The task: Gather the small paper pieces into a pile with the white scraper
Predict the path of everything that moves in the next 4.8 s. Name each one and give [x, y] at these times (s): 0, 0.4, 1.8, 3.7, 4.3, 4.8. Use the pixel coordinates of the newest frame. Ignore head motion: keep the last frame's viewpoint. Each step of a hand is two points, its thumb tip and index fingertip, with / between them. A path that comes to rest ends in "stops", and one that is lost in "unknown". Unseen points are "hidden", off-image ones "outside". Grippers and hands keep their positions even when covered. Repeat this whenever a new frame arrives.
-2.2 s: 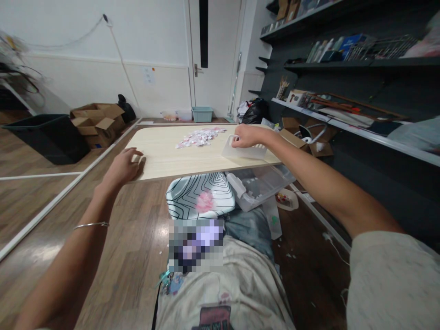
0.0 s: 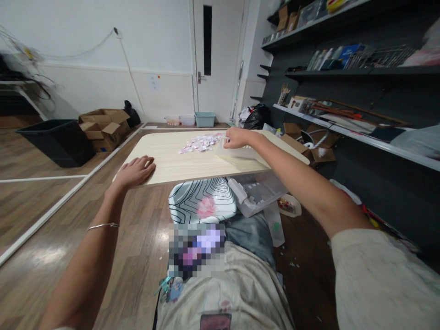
white slotted scraper: [235, 152] [230, 147] [227, 161] [246, 149] [225, 146] [221, 148]
right hand: [226, 144]/[227, 140] [220, 138]/[220, 134] [219, 159]/[223, 161] [238, 146]/[241, 145] [213, 141]/[216, 139] [212, 144]/[216, 143]

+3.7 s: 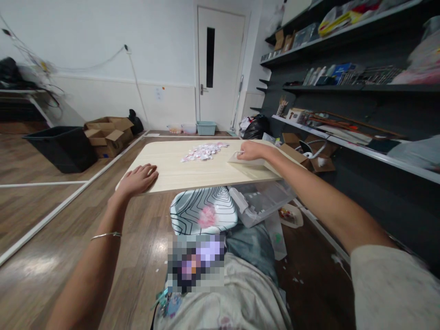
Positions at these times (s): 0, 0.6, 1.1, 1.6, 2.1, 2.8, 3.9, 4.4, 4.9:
white slotted scraper: [246, 159] [226, 156] [222, 158] [219, 162] [220, 175] [245, 167] [267, 159] stops
right hand: [238, 156]/[241, 156] [214, 151]/[217, 149] [213, 155]/[217, 153] [211, 160]/[214, 159] [222, 175]/[230, 177] [237, 165]/[241, 165] [258, 156]/[259, 156] stops

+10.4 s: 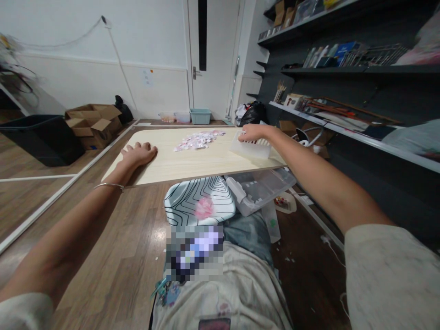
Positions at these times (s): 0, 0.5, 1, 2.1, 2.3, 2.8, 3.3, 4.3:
white slotted scraper: [251, 146] [225, 146] [219, 147] [258, 157] [260, 155] [246, 150] [240, 150] [227, 150]
left hand: [161, 147]/[152, 147] [157, 148]/[152, 152] [155, 150]/[152, 152] [154, 151]/[153, 154] [156, 154]/[154, 156] [159, 161]/[158, 161] [158, 148]/[161, 148] [156, 147]/[159, 149]
right hand: [239, 142]/[241, 141] [213, 139]/[213, 136] [207, 145]/[209, 142] [254, 158]/[268, 157] [259, 151]/[266, 155] [238, 144]/[241, 143] unknown

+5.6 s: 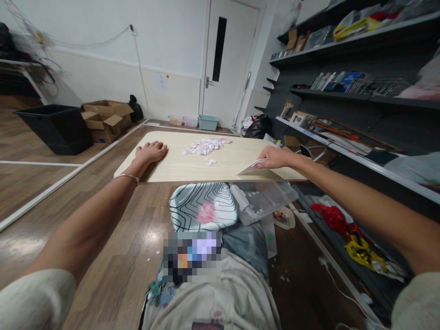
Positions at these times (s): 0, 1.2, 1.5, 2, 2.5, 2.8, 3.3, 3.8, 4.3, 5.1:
white slotted scraper: [253, 166] [251, 166] [253, 169] [250, 165] [252, 169] [252, 169] [261, 172] [254, 163] [257, 169] [258, 174]
right hand: [251, 168]/[267, 166] [249, 167]/[261, 165] [252, 170]/[266, 169] [247, 166]/[262, 163] [252, 171]/[264, 171] [253, 171]/[263, 173] [263, 173]/[274, 175] [253, 165]/[265, 162] [258, 171]/[271, 168] [263, 176]/[272, 177]

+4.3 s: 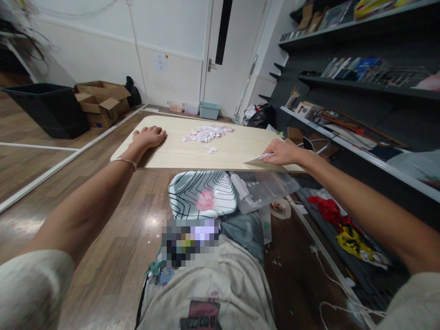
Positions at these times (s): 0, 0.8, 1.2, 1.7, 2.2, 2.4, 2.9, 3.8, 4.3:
white slotted scraper: [259, 159] [261, 164] [269, 158] [267, 161] [248, 162] [241, 163] [224, 170] [246, 148] [234, 146]
right hand: [260, 161]/[274, 159] [265, 166]/[275, 168] [259, 158]/[269, 154] [250, 153]/[256, 154] [232, 155]/[239, 154] [225, 157]/[232, 155] [209, 165]/[214, 161] [231, 149]/[235, 146] [221, 146]/[224, 145]

